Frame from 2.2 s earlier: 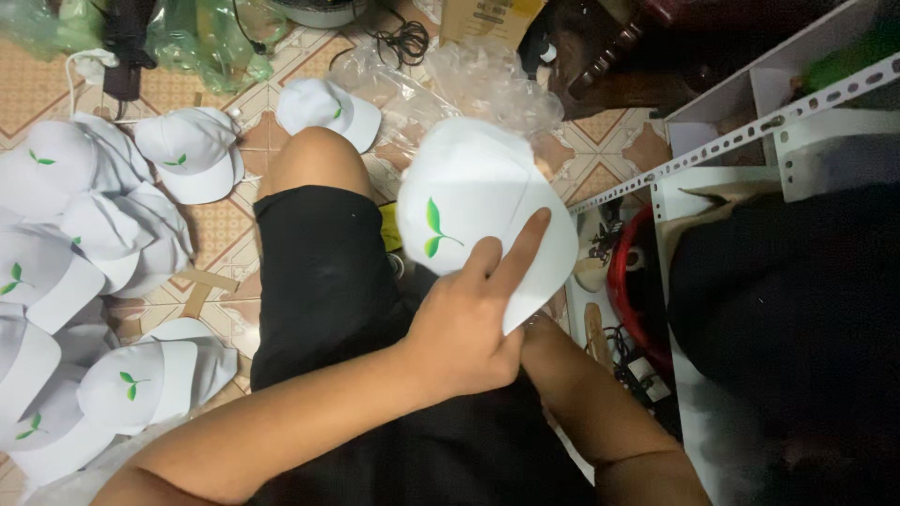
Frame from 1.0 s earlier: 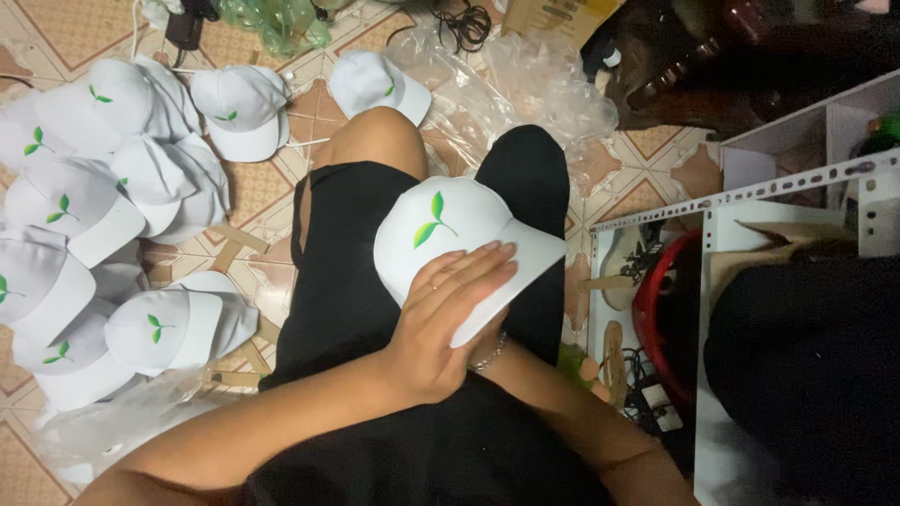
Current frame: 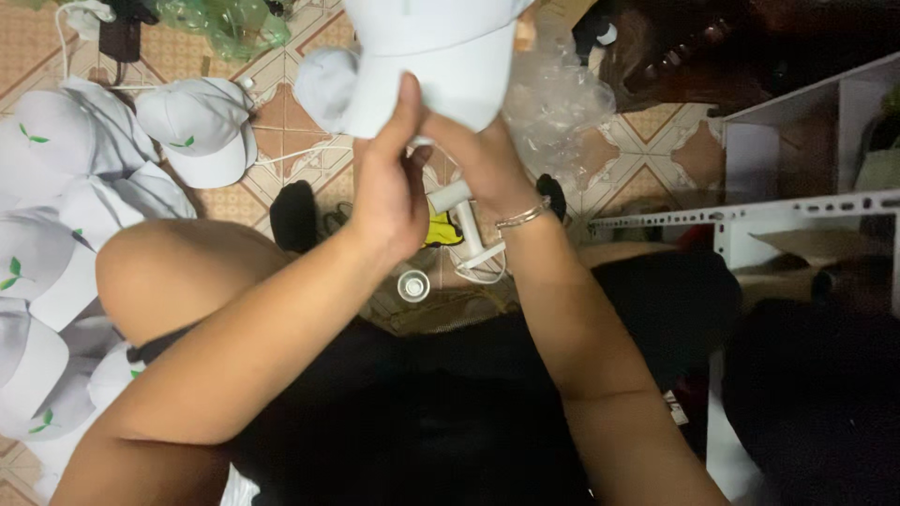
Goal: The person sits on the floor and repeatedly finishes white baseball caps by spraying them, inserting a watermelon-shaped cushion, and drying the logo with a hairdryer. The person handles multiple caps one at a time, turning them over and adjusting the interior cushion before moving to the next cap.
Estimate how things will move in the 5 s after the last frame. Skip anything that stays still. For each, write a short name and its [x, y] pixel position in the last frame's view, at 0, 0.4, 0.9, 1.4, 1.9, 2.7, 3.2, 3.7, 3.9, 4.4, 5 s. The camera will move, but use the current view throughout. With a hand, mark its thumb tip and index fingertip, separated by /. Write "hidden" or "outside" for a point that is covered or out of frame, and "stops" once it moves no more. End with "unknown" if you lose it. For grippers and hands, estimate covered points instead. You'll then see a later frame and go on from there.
white baseball cap with green sprout logo: [433, 49] [362, 40] [373, 5] outside [423, 9] [417, 20] [419, 30] [422, 43] [412, 51] [409, 60] [413, 54]
white handheld dryer / steamer: [464, 222] [461, 203] [460, 193] [605, 89] [613, 63] [576, 94] [574, 102] [563, 104] [539, 121] [549, 113] [576, 101]
left hand: [400, 99]/[402, 74] [339, 69]/[347, 51] [367, 84]/[366, 45] [326, 30]/outside [339, 61]/[386, 21] [338, 72]/[380, 36] [352, 84]/[388, 47] [392, 112]/[405, 83] [390, 122]/[402, 100] [389, 126]/[397, 108] [384, 140]/[383, 145]
right hand: [429, 115]/[418, 81] [440, 167]/[437, 166] [451, 202]/[467, 190] [570, 92]/[562, 107] [589, 67]/[586, 67] [556, 98]/[558, 68] [560, 124]/[555, 112] [540, 134]/[537, 131] [526, 134]/[525, 131] [527, 142]/[528, 126] [563, 122]/[560, 107]

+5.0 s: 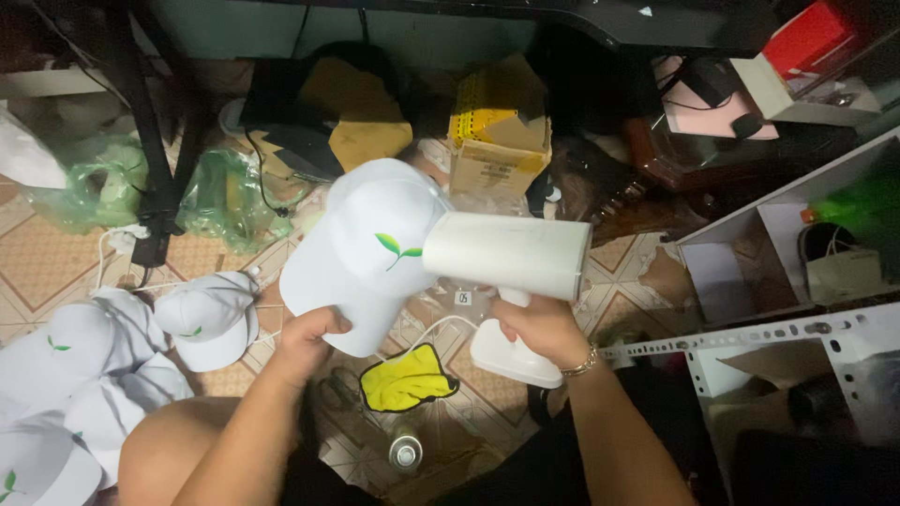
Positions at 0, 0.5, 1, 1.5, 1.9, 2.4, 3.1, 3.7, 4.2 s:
white baseball cap with green sprout logo: [366, 250] [393, 262] [398, 261] [425, 308] [421, 296] [419, 313] [359, 286] [352, 288] [361, 282]
white handheld dryer / steamer: [509, 278] [507, 286] [501, 295] [529, 257] [537, 256] [515, 280] [551, 281] [555, 263] [575, 271]
watermelon plush cushion with green and brown fabric: hidden [354, 232] [372, 234] [409, 255] [397, 247] [404, 260] [337, 223] hidden hidden
left hand: [342, 326]/[341, 331] [375, 341]/[391, 311] [367, 349]/[393, 304] [356, 374]/[392, 325] [347, 371]/[388, 319] [350, 383]/[394, 327] [273, 363]/[288, 352] [245, 358]/[271, 326] [247, 338]/[292, 282]
right hand: [497, 302]/[494, 288] [489, 314]/[494, 309] [486, 313]/[489, 283] [521, 297]/[512, 288] [521, 303]/[520, 295] [512, 312]/[513, 297] [536, 316]/[542, 316] [542, 307]/[548, 309] [549, 306]/[550, 299]

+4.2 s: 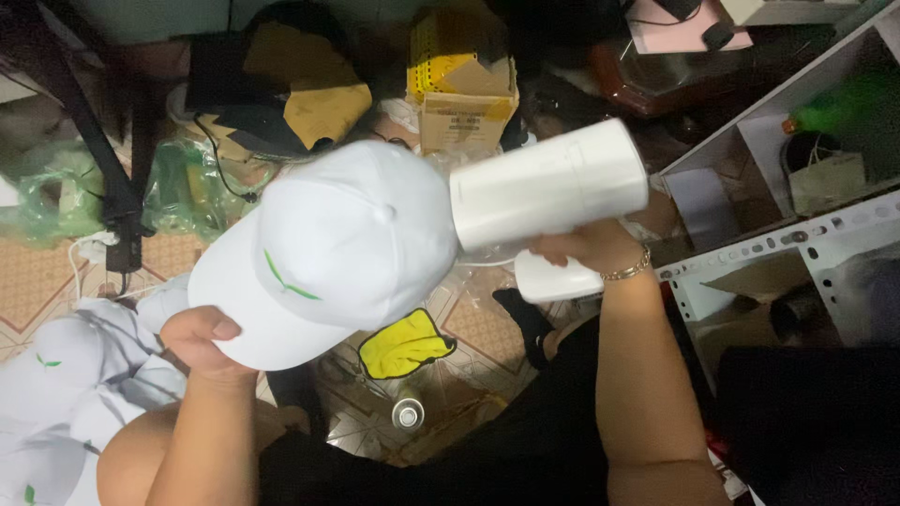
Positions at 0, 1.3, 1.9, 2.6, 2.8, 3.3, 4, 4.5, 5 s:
white baseball cap with green sprout logo: [330, 250] [320, 222] [317, 230] [328, 227] [326, 225] [329, 220] [341, 216] [332, 217] [330, 224]
white handheld dryer / steamer: [551, 205] [485, 230] [449, 250] [466, 239] [463, 241] [471, 239] [494, 231] [488, 237] [496, 240]
watermelon plush cushion with green and brown fabric: hidden hidden hidden hidden hidden hidden [293, 170] [285, 176] [271, 181]
left hand: [220, 324]/[258, 260] [263, 299]/[297, 232] [315, 297]/[317, 256] [329, 303]/[331, 299] [332, 303]/[335, 299] [339, 305]/[340, 310] [305, 317]/[321, 255] [302, 321]/[312, 246] [286, 320]/[293, 309]
right hand: [528, 247]/[529, 239] [464, 262]/[461, 262] [431, 268]/[435, 260] [448, 264]/[443, 255] [445, 262]/[439, 254] [457, 265]/[450, 254] [482, 259]/[475, 248] [476, 269]/[464, 258] [483, 265]/[477, 260]

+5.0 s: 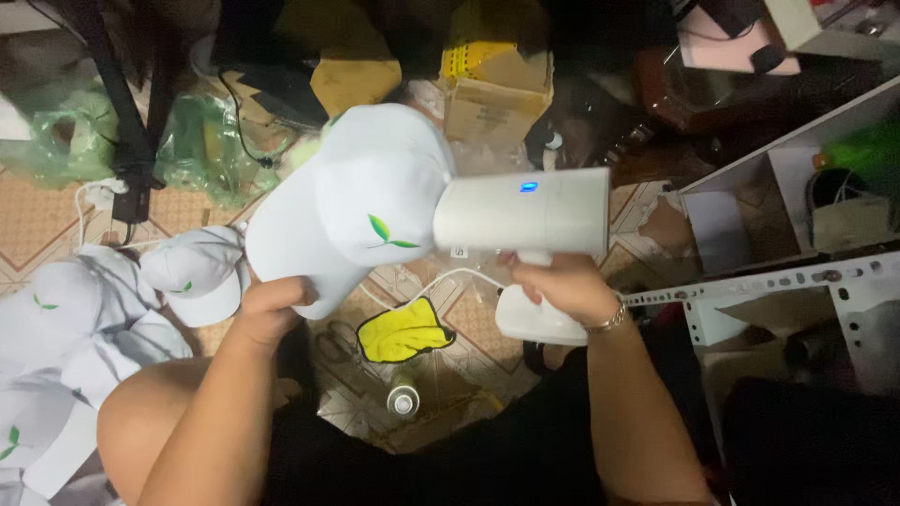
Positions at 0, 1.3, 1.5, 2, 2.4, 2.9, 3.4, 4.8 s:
white baseball cap with green sprout logo: [359, 201] [350, 213] [347, 206] [355, 211] [358, 207] [361, 202] [351, 212] [419, 180]
white handheld dryer / steamer: [526, 239] [511, 251] [527, 233] [497, 259] [500, 253] [516, 234] [472, 266] [557, 214]
watermelon plush cushion with green and brown fabric: [307, 149] hidden hidden hidden hidden hidden hidden [391, 155]
left hand: [302, 291]/[310, 281] [297, 284]/[313, 229] [292, 281]/[313, 222] [281, 275]/[325, 209] [286, 274]/[333, 213] [287, 276]/[331, 211] [307, 277]/[332, 222] [369, 297]/[395, 237]
right hand: [510, 262]/[504, 256] [500, 268]/[495, 267] [505, 266]/[502, 270] [483, 263]/[485, 256] [482, 265]/[480, 262] [484, 261]/[486, 265] [471, 272]/[470, 260] [529, 248]/[533, 255]

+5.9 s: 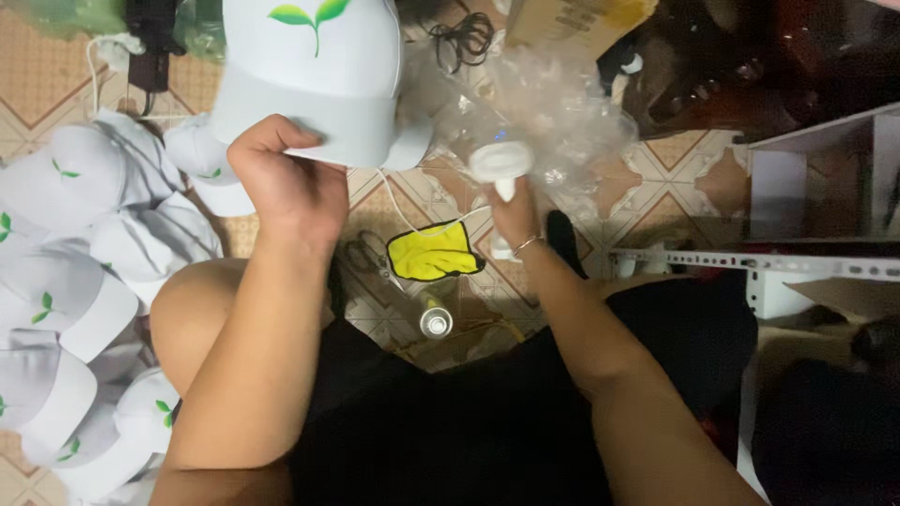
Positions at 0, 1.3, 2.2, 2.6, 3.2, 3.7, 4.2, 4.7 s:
white baseball cap with green sprout logo: [312, 70] [548, 124] [509, 408] [640, 255] [453, 143] [32, 171] [25, 179] [73, 91]
white handheld dryer / steamer: [503, 183] [433, 188] stops
watermelon plush cushion with green and brown fabric: hidden [399, 95] [427, 371] [254, 261] [355, 258] stops
left hand: [304, 143]/[299, 123] [522, 253]/[522, 159] [513, 481]/[475, 452] [156, 334]/[195, 298] [407, 220]/[394, 216] outside/[31, 153] [26, 181]/[57, 175] [111, 136]/[135, 125]
right hand: [489, 192]/[506, 170] [534, 245]/[566, 218] [553, 391]/[556, 360] [714, 289]/[712, 272] [462, 236]/[464, 199] [360, 210]/[359, 188] [322, 264]/[309, 252] [321, 189]/[335, 149]

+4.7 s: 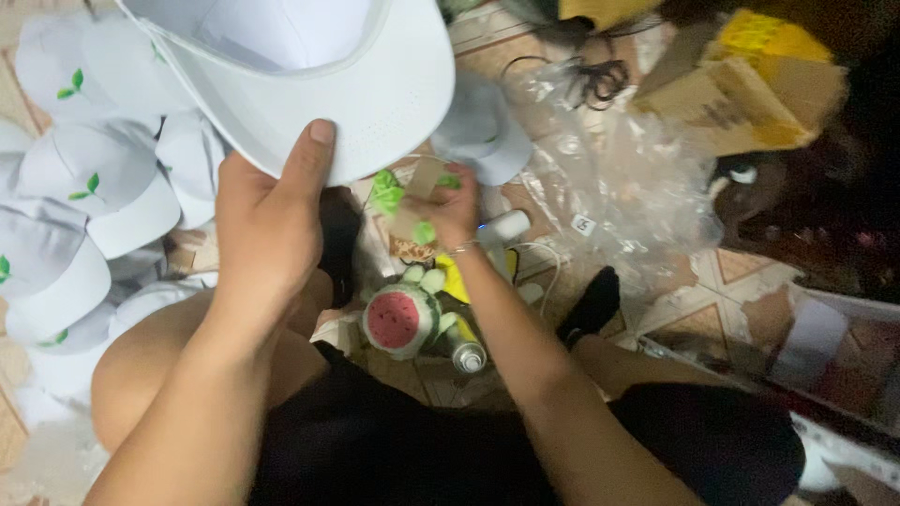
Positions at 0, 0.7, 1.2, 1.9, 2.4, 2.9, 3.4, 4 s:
white baseball cap with green sprout logo: [302, 67] [620, 470] outside [542, 504] [537, 505] [531, 504] outside outside
T-shaped cardboard insert: [418, 197] outside [526, 463] outside outside outside outside outside
left hand: [318, 130]/[333, 118] outside outside outside outside outside outside/[467, 473] outside
right hand: [410, 202]/[439, 170] outside/[685, 503] [546, 477]/[542, 434] [511, 498]/[496, 449] outside/[504, 481] outside [612, 489]/[648, 448] outside

